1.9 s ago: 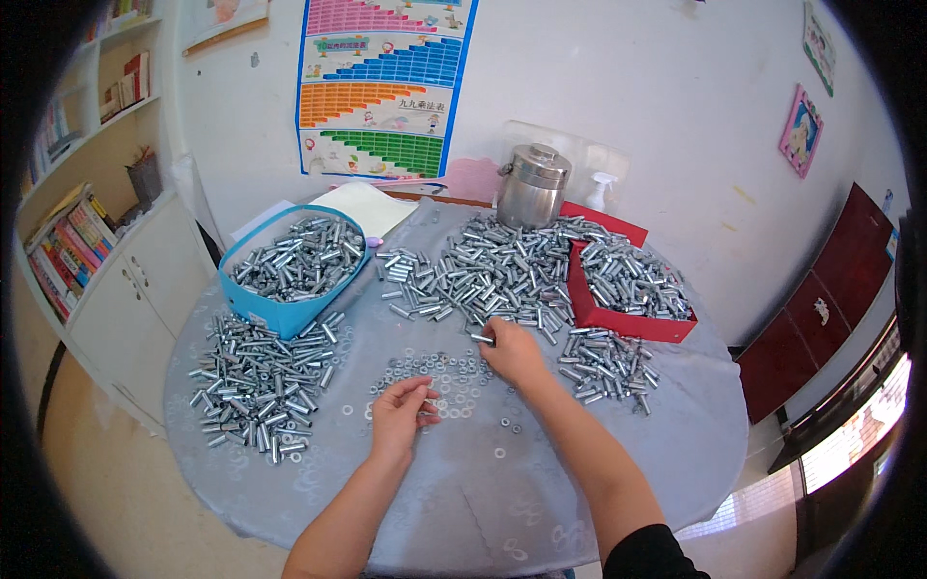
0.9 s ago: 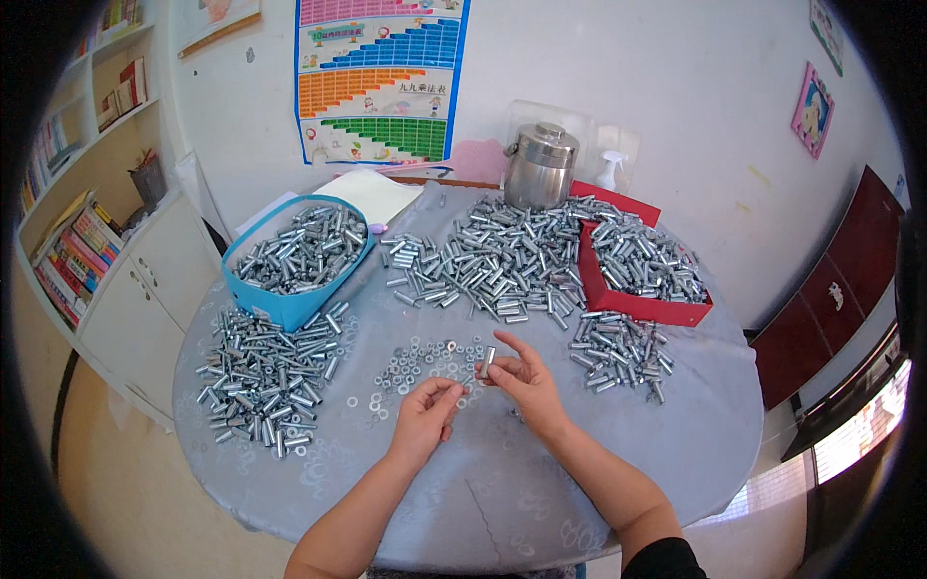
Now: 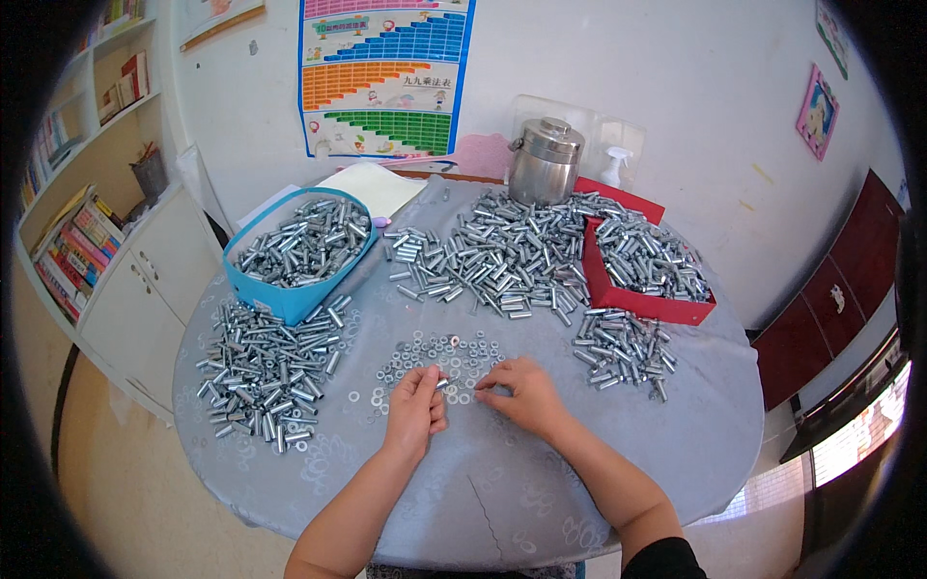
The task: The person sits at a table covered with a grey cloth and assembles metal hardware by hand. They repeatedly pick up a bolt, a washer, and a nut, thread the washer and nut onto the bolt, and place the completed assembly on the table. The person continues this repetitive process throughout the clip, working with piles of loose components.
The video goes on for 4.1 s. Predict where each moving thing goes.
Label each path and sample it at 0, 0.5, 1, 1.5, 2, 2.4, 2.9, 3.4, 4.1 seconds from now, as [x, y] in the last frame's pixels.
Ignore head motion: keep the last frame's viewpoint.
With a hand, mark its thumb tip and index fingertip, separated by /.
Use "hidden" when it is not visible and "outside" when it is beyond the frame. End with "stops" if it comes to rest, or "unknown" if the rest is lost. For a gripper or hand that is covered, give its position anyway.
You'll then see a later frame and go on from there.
silver sleeve anchor bolt: [440, 384] [450, 389] [454, 394] [449, 372] [453, 375] [453, 374] [459, 377] [466, 381] [469, 381]
left hand: [433, 368]/[442, 381] [442, 373]/[451, 388] [444, 376]/[454, 390] [437, 374]/[437, 376] [440, 375]/[442, 380] [440, 374]/[441, 379] [444, 378]/[447, 382] [451, 380]/[453, 386] [452, 380]/[456, 388]
right hand: [485, 398]/[486, 386] [483, 383]/[482, 380] [474, 393]/[470, 379] [481, 376]/[478, 367] [470, 392]/[471, 383] [471, 388]/[473, 379] [483, 373]/[481, 367] [496, 390]/[494, 382] [493, 385]/[491, 369]

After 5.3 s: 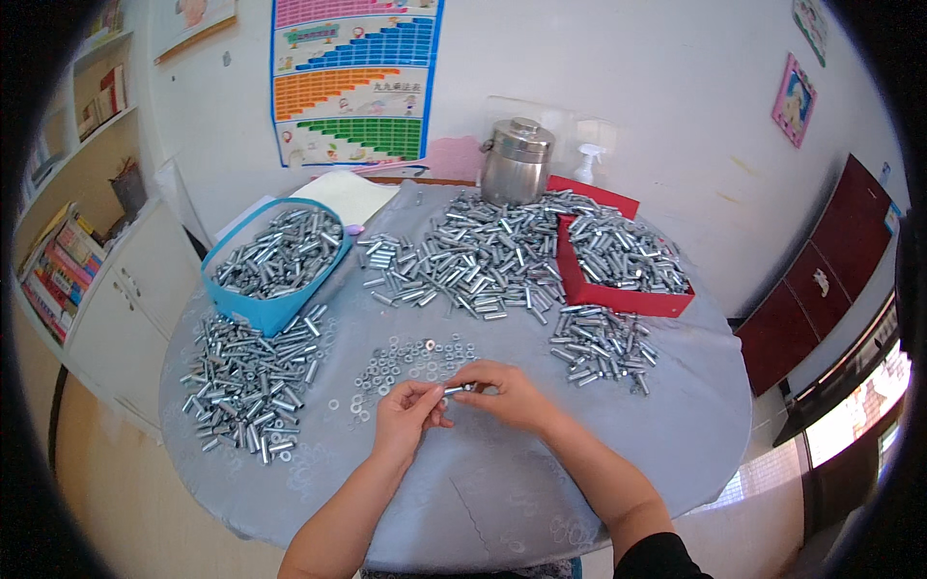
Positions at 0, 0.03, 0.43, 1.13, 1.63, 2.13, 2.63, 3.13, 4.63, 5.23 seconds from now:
silver sleeve anchor bolt: [455, 389] [456, 390] [604, 310] hidden hidden hidden hidden hidden hidden hidden
silver sleeve anchor bolt: hidden hidden hidden hidden hidden [472, 317] [450, 386] [463, 379] [449, 387] [451, 391]
left hand: [436, 388]/[438, 392] [436, 389]/[439, 391] [404, 374]/[413, 374] [408, 375]/[415, 374] [411, 376]/[419, 375] [415, 377]/[421, 372] [431, 385]/[432, 378] [425, 384]/[431, 383] [432, 389]/[439, 391] [431, 390]/[439, 396]
right hand: [464, 391]/[455, 379] [463, 393]/[454, 380] [605, 315]/[609, 308] [503, 320]/[503, 312] [473, 314]/[478, 307] [480, 327]/[487, 317] [464, 396]/[468, 379] [469, 388]/[464, 372] [473, 378]/[471, 372] [468, 390]/[463, 377]

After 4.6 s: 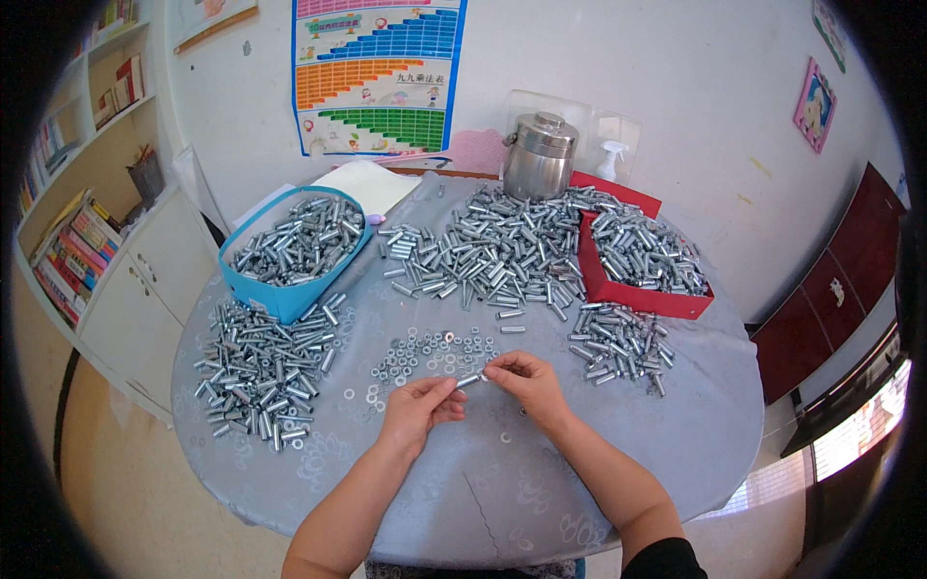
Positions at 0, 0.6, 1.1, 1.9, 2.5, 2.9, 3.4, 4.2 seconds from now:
silver sleeve anchor bolt: [466, 381] [467, 384] [439, 362] [450, 371] [467, 380] stops
small metal hex nut: hidden hidden hidden hidden hidden hidden [499, 358] [480, 376]
left hand: [449, 381]/[455, 384] [448, 383]/[456, 389] [420, 366]/[429, 370] [435, 373]/[442, 377] [446, 380]/[453, 387] stops
right hand: [491, 372]/[489, 366] [485, 384]/[481, 371] [481, 381]/[473, 365] [484, 380]/[486, 374] [490, 369]/[484, 364] [520, 358]/[524, 349] [503, 367]/[503, 353] [488, 378]/[487, 370]

